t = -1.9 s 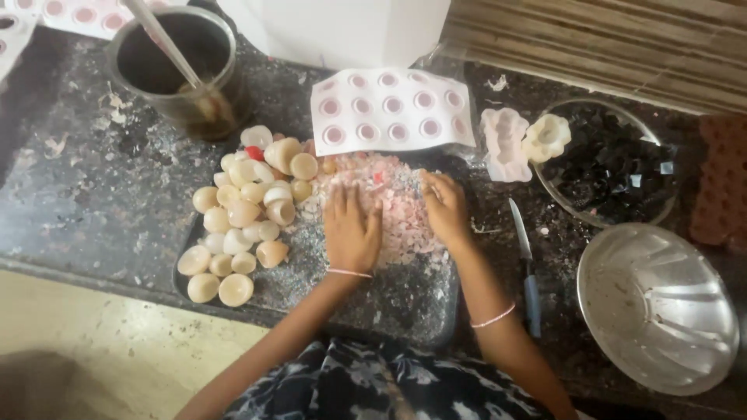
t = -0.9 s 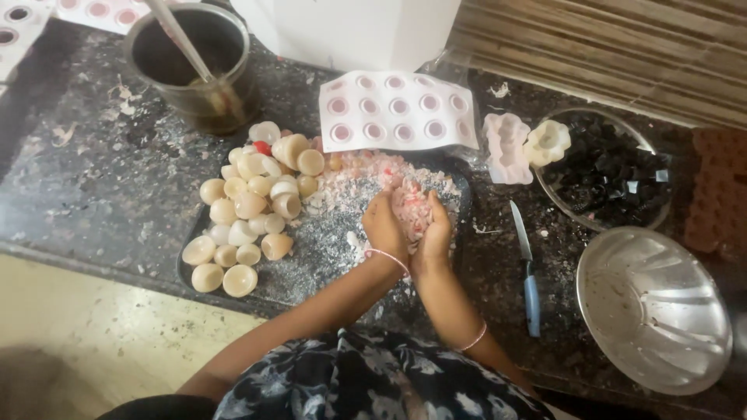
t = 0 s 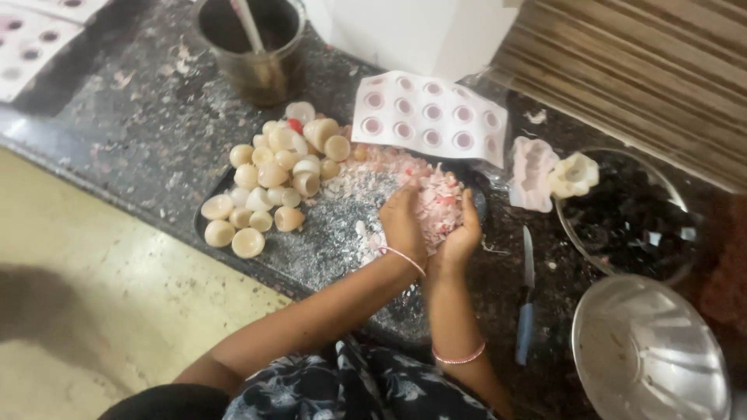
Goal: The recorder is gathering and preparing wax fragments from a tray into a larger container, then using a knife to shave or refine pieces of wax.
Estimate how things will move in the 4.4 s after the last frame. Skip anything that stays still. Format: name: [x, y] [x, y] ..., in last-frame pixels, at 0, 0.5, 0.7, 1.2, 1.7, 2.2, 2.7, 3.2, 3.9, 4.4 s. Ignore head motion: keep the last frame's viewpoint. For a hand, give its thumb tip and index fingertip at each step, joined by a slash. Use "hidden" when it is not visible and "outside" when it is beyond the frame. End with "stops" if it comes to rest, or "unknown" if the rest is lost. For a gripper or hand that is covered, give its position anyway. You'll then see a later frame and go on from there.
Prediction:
handful of pink wax shavings: [439, 208] [416, 214] [356, 226] outside outside outside outside outside hidden hidden
left hand: [413, 184]/[426, 170] [387, 194]/[403, 183] [319, 202]/[337, 188] outside outside outside outside outside outside outside
right hand: [468, 190]/[443, 174] [445, 198]/[427, 181] [386, 202]/[364, 189] [5, 305]/outside outside outside outside outside outside outside

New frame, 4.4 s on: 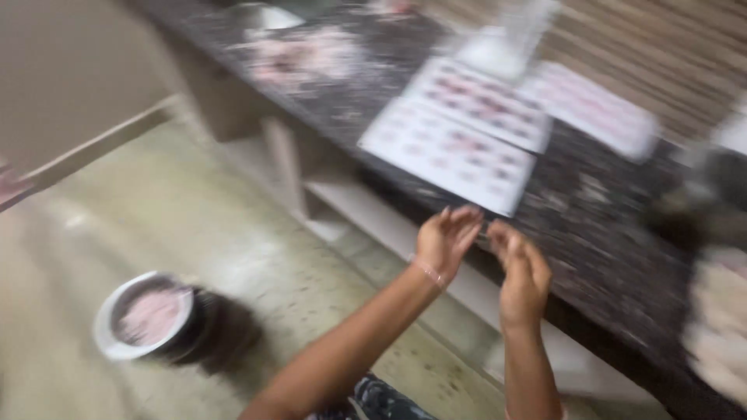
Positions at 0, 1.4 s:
left hand: [445, 210]/[470, 211] [388, 300]/[397, 301]
right hand: [512, 239]/[495, 227] [380, 340]/[387, 288]

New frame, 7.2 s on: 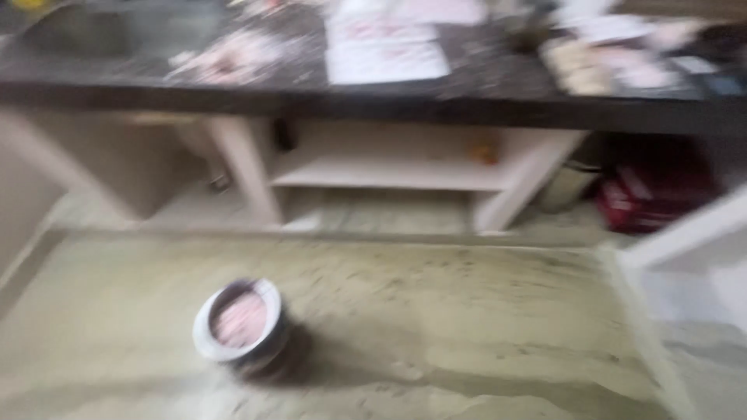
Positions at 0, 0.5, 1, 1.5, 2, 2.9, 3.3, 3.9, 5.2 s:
blue-handled knife: hidden [680, 35] [680, 35] [680, 35] [680, 35] [715, 27] [667, 46] [669, 26] [653, 26]
small whitish wax fragment: hidden hidden hidden hidden hidden hidden outside outside [645, 4]

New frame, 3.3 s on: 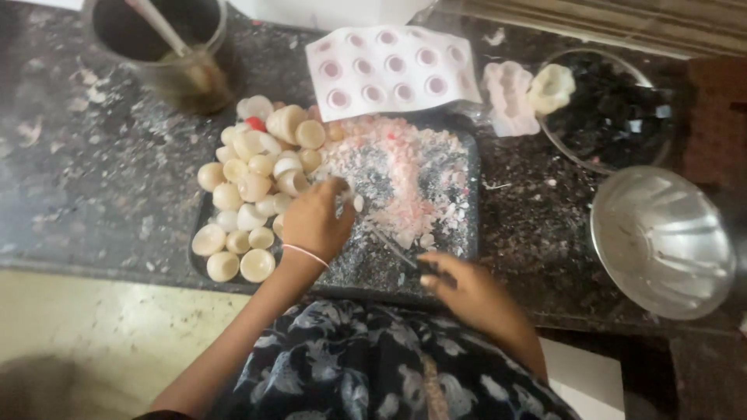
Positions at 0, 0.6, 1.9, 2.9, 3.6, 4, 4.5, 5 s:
blue-handled knife: [409, 259] [423, 217] [388, 225] [444, 236] [409, 204] [370, 232] [359, 219] [358, 220]
small whitish wax fragment: [357, 203] [319, 228] [339, 217] hidden [337, 215] [338, 211] stops
left hand: [351, 207]/[346, 195] [308, 244]/[300, 234] [338, 227]/[328, 211] [388, 177]/[383, 150] [337, 228]/[328, 220] [336, 218]/[331, 214] [344, 152]/[329, 121] [354, 136]/[333, 108]
right hand: [432, 271]/[430, 253] [427, 232]/[426, 214] [390, 258]/[395, 234] [445, 264]/[448, 237] [411, 228]/[416, 204] [371, 254]/[367, 221] [373, 261]/[360, 221] [374, 256]/[359, 219]

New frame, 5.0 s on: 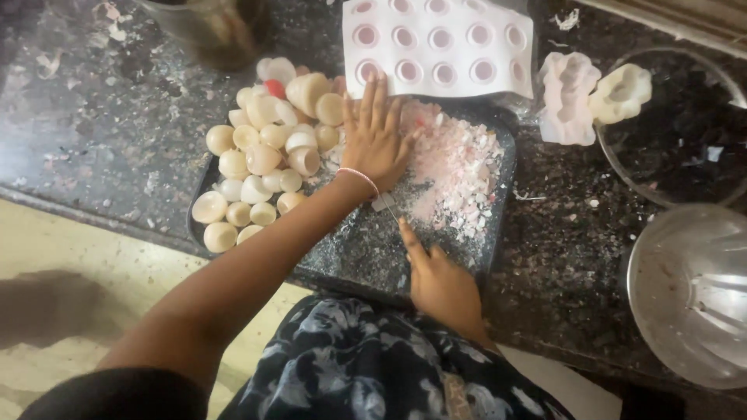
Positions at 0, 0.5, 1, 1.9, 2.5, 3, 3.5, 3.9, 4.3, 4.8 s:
blue-handled knife: [396, 218] [391, 215] [406, 216] [454, 235] [463, 237] [459, 238] [458, 233] [434, 214] [407, 211] [404, 202]
left hand: [416, 132]/[398, 96] [417, 138]/[399, 98] [410, 135]/[404, 104] [281, 263]/[256, 237] [270, 210]/[247, 194] [286, 134]/[285, 117] [292, 116]/[294, 107] [373, 176]/[374, 176] [386, 155]/[393, 125] [432, 125]/[421, 77]
right hand: [411, 263]/[403, 222] [425, 267]/[402, 224] [415, 262]/[410, 223] [453, 266]/[462, 225] [462, 270]/[471, 233] [461, 273]/[469, 234] [463, 270]/[469, 234] [438, 251]/[443, 210] [416, 248]/[411, 204] [412, 248]/[410, 202]

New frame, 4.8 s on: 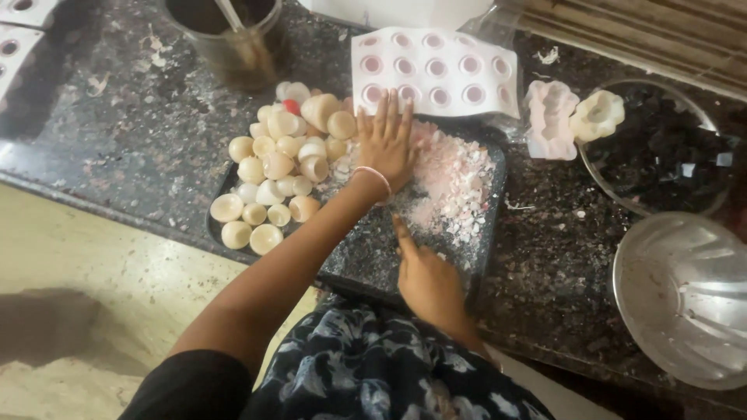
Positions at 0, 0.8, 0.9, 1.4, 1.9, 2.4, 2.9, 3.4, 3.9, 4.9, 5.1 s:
blue-handled knife: [393, 213] [382, 225] [401, 228] [417, 243] [435, 258] [430, 266] [416, 254] [384, 234] [379, 223] stops
small white wax cup: [247, 192] [247, 192] [247, 192] [247, 192] [269, 198] [295, 204] [327, 212] [370, 216] stops
left hand: [419, 140]/[408, 97] [383, 146]/[383, 118] [353, 163]/[357, 144] [180, 234]/[184, 223] [216, 252]/[216, 246] [236, 226]/[227, 222] [327, 221]/[310, 211] [347, 164]/[342, 151] [417, 140]/[382, 98] stops
right hand: [403, 257]/[399, 213] [404, 273]/[394, 228] [417, 265]/[408, 225] [408, 303]/[390, 265] [438, 285]/[442, 247] [434, 297]/[438, 258] [420, 282]/[425, 244] [394, 270]/[390, 231] [394, 268]/[387, 223] stops

